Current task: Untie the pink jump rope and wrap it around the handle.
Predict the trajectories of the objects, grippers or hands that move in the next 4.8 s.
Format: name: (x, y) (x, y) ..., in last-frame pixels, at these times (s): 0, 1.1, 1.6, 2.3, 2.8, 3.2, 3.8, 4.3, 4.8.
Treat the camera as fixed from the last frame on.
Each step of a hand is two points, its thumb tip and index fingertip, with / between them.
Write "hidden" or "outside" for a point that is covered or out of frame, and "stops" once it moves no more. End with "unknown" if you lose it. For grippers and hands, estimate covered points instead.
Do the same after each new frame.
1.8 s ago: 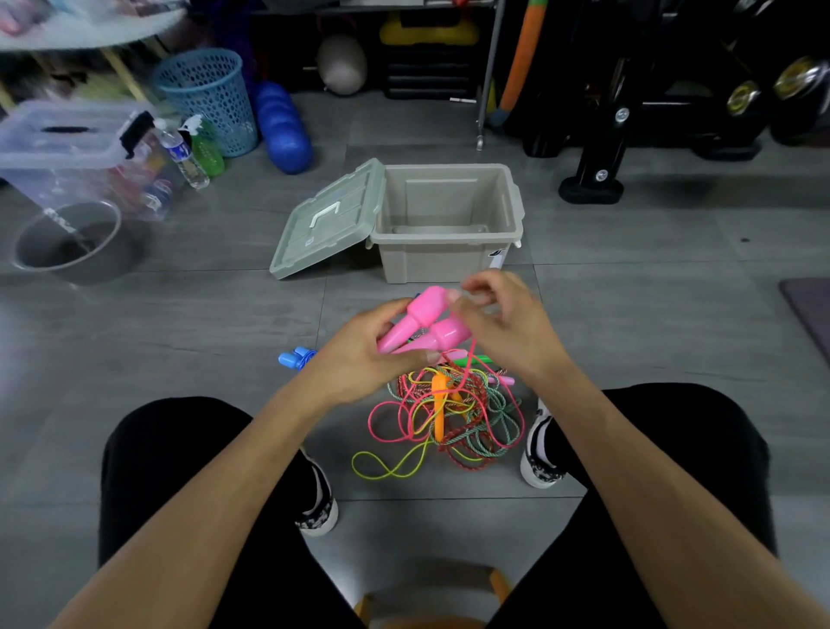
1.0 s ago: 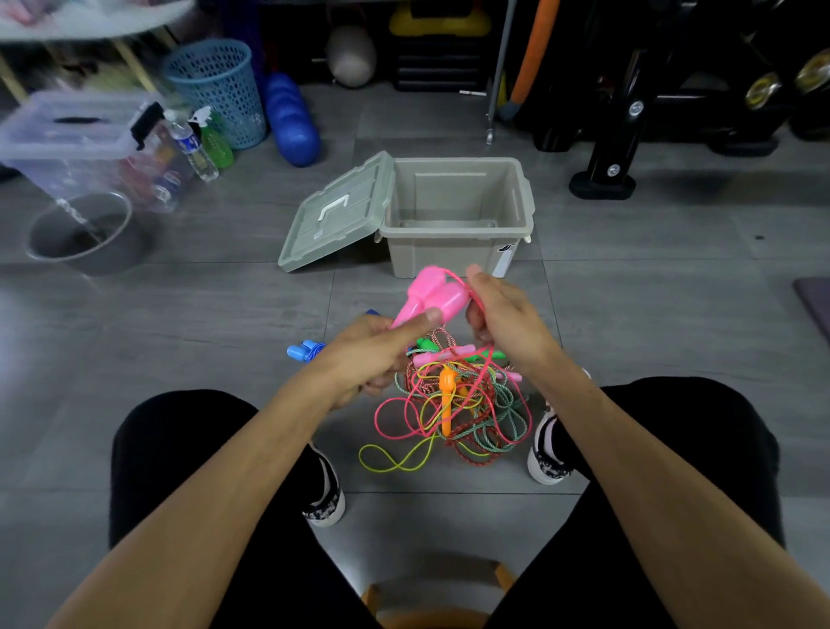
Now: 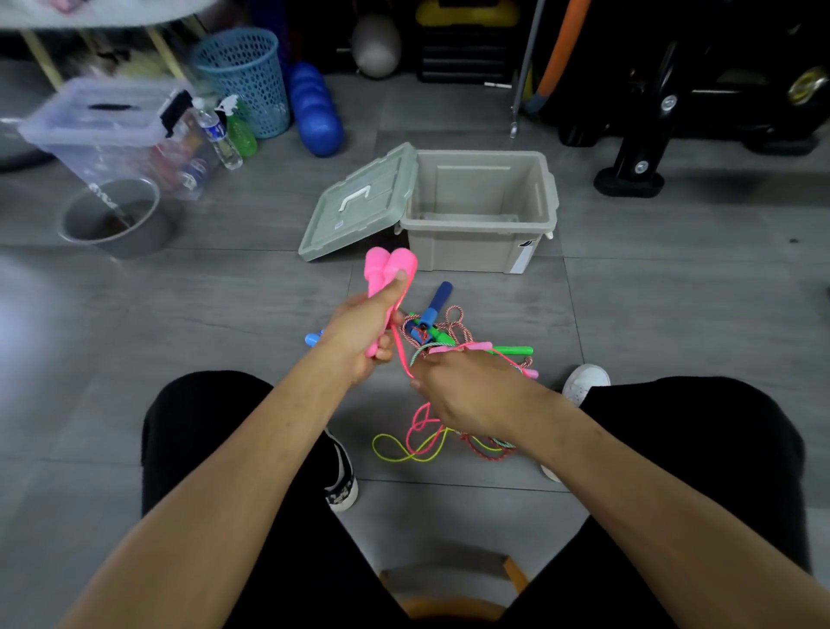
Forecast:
pink jump rope: (386, 288) (471, 366) (403, 277) (383, 285) (458, 349) (457, 370) (430, 330) (407, 311) (402, 312)
left hand: (405, 273)/(397, 303) (444, 393)/(437, 378) (396, 261)/(391, 303) (400, 280)/(377, 316) (472, 336)/(429, 361) (452, 384)/(434, 372) (449, 363)/(426, 349) (400, 318)/(402, 316) (406, 315)/(400, 312)
right hand: (434, 384)/(436, 387) (466, 316)/(476, 314) (448, 329)/(453, 347) (428, 350)/(448, 362) (450, 313)/(446, 313) (437, 332)/(438, 331) (472, 321)/(471, 333) (450, 352)/(467, 367) (439, 352)/(439, 352)

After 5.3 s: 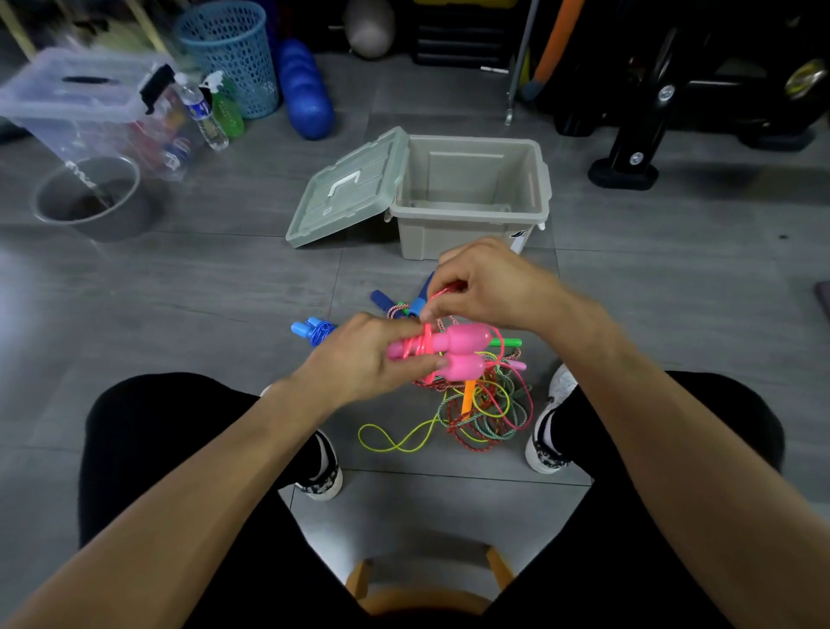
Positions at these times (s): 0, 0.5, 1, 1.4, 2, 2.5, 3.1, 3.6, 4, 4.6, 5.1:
pink jump rope: (434, 349) (380, 273) (425, 324) (424, 315) (397, 296) (446, 341) (387, 260) (386, 281) (436, 332) (386, 263) (373, 258)
left hand: (439, 355)/(425, 347) (378, 273)/(368, 267) (439, 335)/(422, 307) (433, 311)/(420, 291) (407, 299)/(388, 283) (434, 334)/(436, 316) (383, 256)/(376, 261) (403, 292)/(372, 270) (438, 332)/(419, 308) (365, 244)/(369, 272) (364, 239)/(360, 247)
right hand: (421, 315)/(433, 307) (425, 326)/(430, 346) (436, 314)/(447, 315) (461, 284)/(464, 294) (432, 327)/(450, 330) (435, 303)/(452, 295) (448, 313)/(449, 331) (433, 326)/(441, 332) (437, 294)/(455, 287) (430, 300)/(426, 322) (446, 345)/(460, 354)

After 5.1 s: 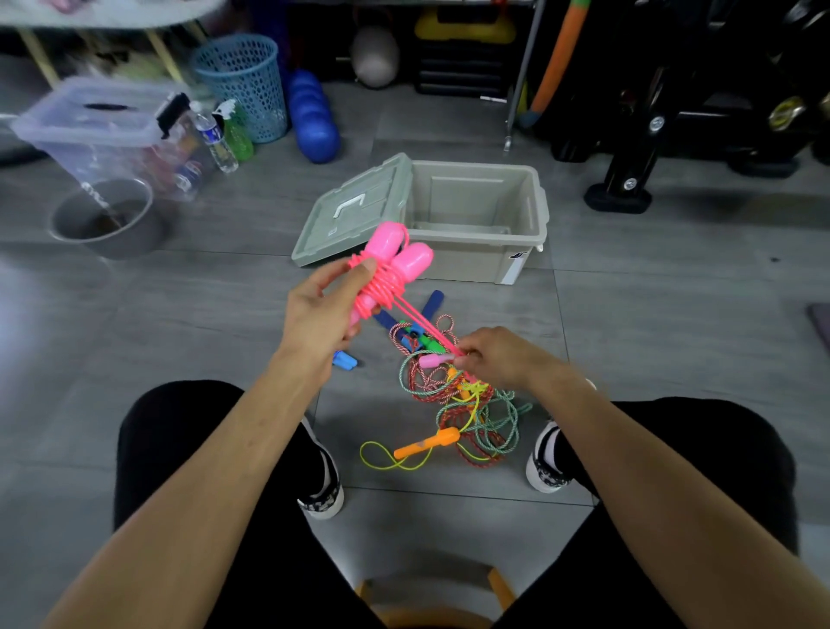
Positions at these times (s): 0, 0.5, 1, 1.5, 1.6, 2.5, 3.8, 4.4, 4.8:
pink jump rope: (380, 279) (391, 296) (414, 277) (409, 313) (408, 315) (420, 302) (422, 317) (428, 339) (405, 343)
yellow jump rope with orange handles: (441, 433) (441, 433) (441, 433) (441, 433) (441, 433) (511, 438) (507, 440) (501, 419) (489, 408)
left hand: (372, 262)/(368, 269) (396, 285)/(381, 281) (415, 270)/(405, 262) (418, 308)/(398, 296) (417, 311)/(397, 295) (434, 300)/(409, 286) (433, 316)/(409, 296) (441, 345)/(409, 337) (417, 352)/(384, 343)
right hand: (448, 362)/(462, 372) (478, 307)/(493, 328) (513, 357)/(515, 361) (506, 369)/(507, 387) (503, 356)/(507, 376) (534, 377)/(533, 388) (541, 347)/(571, 376) (538, 326)/(561, 353) (573, 314)/(590, 350)

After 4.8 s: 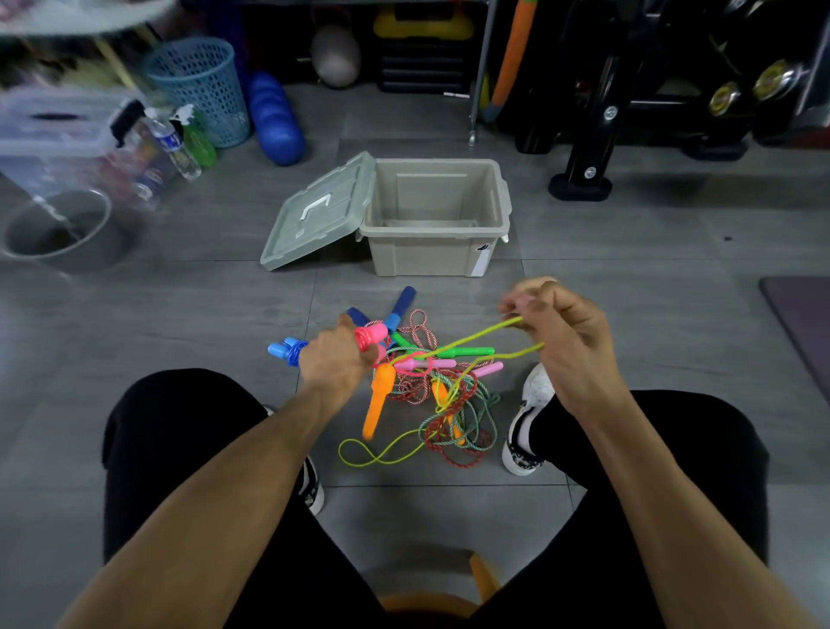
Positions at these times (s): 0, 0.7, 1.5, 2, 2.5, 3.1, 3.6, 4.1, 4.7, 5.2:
pink jump rope: (368, 338) (369, 281) (375, 309) (368, 324) (361, 335) (380, 298) (338, 293) (360, 325) (347, 322) (353, 349)
yellow jump rope with orange handles: (421, 389) (439, 400) (432, 391) (433, 378) (453, 385) (423, 406) (423, 406) (423, 406) (430, 416) (441, 367)
left hand: (380, 346)/(348, 339) (354, 263)/(353, 279) (372, 293)/(351, 300) (379, 316)/(351, 320) (380, 326)/(351, 335) (362, 279)/(370, 309) (322, 271)/(331, 299) (349, 299)/(349, 326) (340, 303)/(335, 332) (363, 354)/(331, 348)
right hand: (513, 297)/(528, 330) (464, 369)/(467, 363) (460, 319)/(463, 342) (476, 297)/(463, 306) (518, 285)/(509, 295) (407, 372)/(403, 355) (423, 327)/(419, 330) (461, 307)/(458, 317) (450, 368)/(452, 372) (502, 289)/(508, 305)

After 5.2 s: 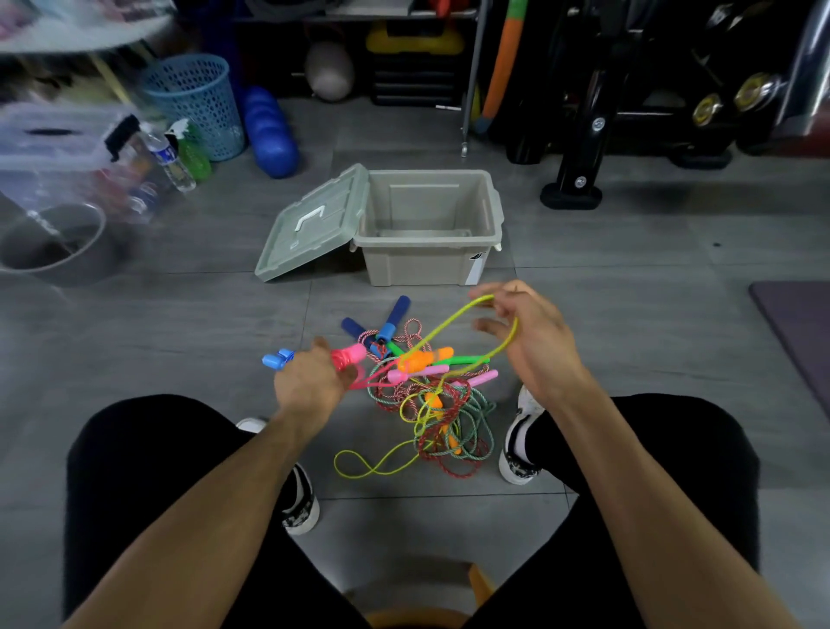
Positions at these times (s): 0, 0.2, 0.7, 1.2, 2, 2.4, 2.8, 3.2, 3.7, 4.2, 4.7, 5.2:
pink jump rope: (348, 359) (353, 364) (356, 354) (354, 346) (381, 326) (374, 326) (344, 317) (345, 366) (372, 337) (383, 332) (343, 313) (389, 343)
yellow jump rope with orange handles: (432, 376) (429, 412) (425, 410) (424, 398) (430, 401) (430, 404) (432, 416) (443, 395) (435, 410) (416, 419) stops
left hand: (357, 364)/(325, 359) (366, 370)/(333, 363) (372, 357)/(337, 353) (360, 345)/(332, 350) (368, 315)/(382, 341) (361, 312)/(381, 336) (329, 308)/(350, 329) (340, 350)/(336, 374) (363, 319)/(362, 345) (371, 312)/(373, 345) (336, 292)/(350, 328) (385, 344)/(363, 312)
right hand: (493, 297)/(499, 313) (464, 320)/(469, 334) (427, 365)/(442, 381) (439, 345)/(450, 365) (464, 342)/(454, 342) (446, 339)/(445, 346) (466, 373)/(470, 362) (486, 300)/(507, 302) (472, 342)/(466, 318) (420, 306)/(410, 295) (400, 345)/(404, 367) (402, 333)/(410, 338)

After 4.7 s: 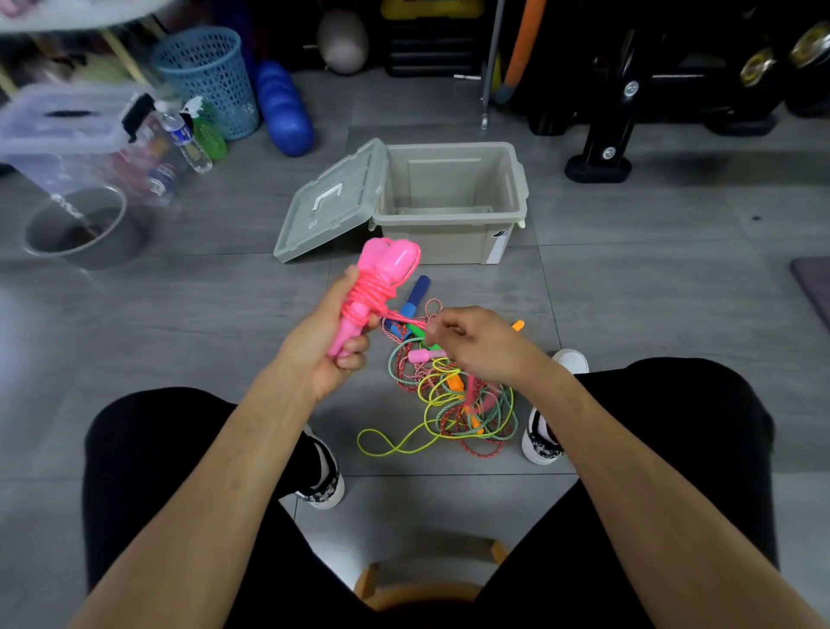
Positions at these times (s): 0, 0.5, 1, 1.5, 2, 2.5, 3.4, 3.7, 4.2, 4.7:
pink jump rope: (371, 292) (418, 323) (413, 336) (379, 298) (411, 308) (411, 304) (431, 322) (430, 340) stops
left hand: (364, 270)/(378, 307) (414, 323)/(390, 291) (424, 365)/(409, 337) (373, 318)/(356, 298) (421, 336)/(389, 289) (433, 312)/(398, 286) (417, 319)/(430, 314) (425, 337)/(432, 330) (429, 342)/(434, 335) (417, 335)/(418, 317)
right hand: (430, 324)/(434, 347) (433, 312)/(441, 317) (420, 313)/(424, 315) (419, 333)/(434, 342) (442, 296)/(446, 298) (446, 289)/(443, 285) (446, 289)/(439, 280) (443, 300)/(434, 294) stops

